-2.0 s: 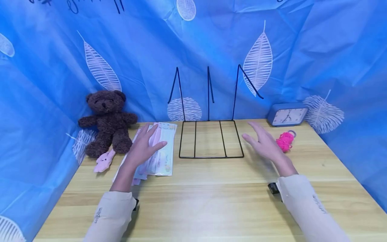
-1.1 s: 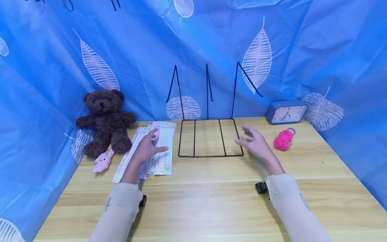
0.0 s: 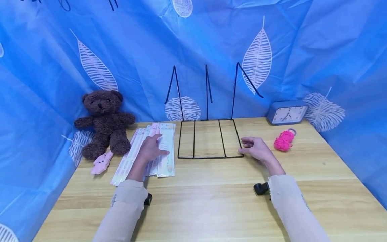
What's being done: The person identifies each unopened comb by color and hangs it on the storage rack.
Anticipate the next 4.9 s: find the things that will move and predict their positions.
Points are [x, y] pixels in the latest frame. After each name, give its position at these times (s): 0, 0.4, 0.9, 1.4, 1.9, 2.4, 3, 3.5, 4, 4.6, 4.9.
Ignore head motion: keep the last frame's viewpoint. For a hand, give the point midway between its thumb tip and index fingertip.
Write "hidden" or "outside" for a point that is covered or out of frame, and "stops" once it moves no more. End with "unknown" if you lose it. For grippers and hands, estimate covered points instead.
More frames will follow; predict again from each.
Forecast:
packaged pale green comb: [166, 149] [164, 147] [161, 145] [164, 139] [175, 136] [179, 133] [183, 134] [186, 131] [191, 128] [189, 126] [191, 122]
left hand: [163, 144] [160, 141] [156, 141] [159, 136] [167, 138] [168, 136] [166, 139] [168, 137] [173, 134] [174, 132] [177, 128]

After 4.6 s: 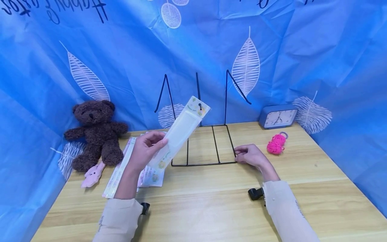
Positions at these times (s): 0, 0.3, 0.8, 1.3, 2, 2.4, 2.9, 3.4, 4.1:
packaged pale green comb: [180, 132] [182, 129] [186, 121] [189, 113] [193, 106] [194, 107] [197, 105] stops
left hand: [166, 139] [169, 135] [175, 125] [181, 118] [186, 110] [186, 113] [181, 118] [170, 128] [153, 138]

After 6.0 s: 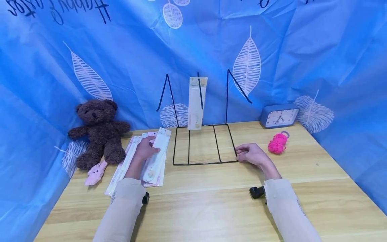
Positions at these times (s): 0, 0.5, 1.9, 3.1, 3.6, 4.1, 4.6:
packaged pale green comb: [157, 155] [156, 150] [163, 137] [173, 134] [178, 134] [182, 134] [183, 133]
left hand: [155, 143] [153, 137] [161, 126] [168, 127] [173, 129] [177, 128] [179, 125]

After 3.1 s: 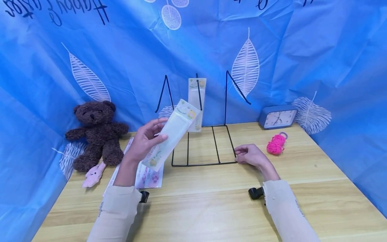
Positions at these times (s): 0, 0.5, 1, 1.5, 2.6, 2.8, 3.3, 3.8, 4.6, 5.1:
packaged pale green comb: [172, 135] [177, 135] [180, 135] [182, 134] [196, 122] [197, 119] [197, 114] [197, 111] [198, 108] [198, 108]
left hand: [167, 128] [171, 130] [176, 129] [178, 126] [190, 120] [191, 118] [192, 111] [191, 108] [185, 111] [173, 120]

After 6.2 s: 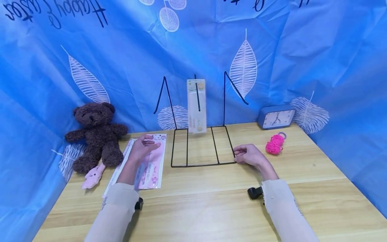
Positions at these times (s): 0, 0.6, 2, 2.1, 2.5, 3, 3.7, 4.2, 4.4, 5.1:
packaged pink comb: [150, 162] [150, 162] [157, 162] [157, 162] [157, 159] [153, 156] [149, 151] [143, 141] [140, 138] [132, 135]
left hand: [154, 142] [156, 147] [159, 148] [159, 147] [158, 147] [154, 144] [148, 137] [140, 129] [136, 127] [127, 126]

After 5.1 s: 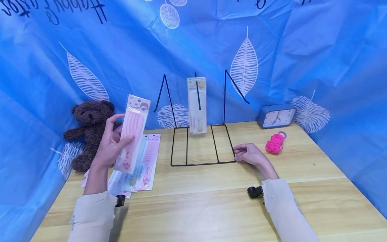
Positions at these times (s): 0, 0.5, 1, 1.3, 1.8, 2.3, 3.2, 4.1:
packaged pink comb: [132, 134] [134, 135] [138, 138] [138, 138] [140, 137] [151, 133] [161, 121] [165, 113]
left hand: [127, 125] [127, 130] [133, 133] [134, 133] [137, 130] [145, 121] [153, 107] [156, 99]

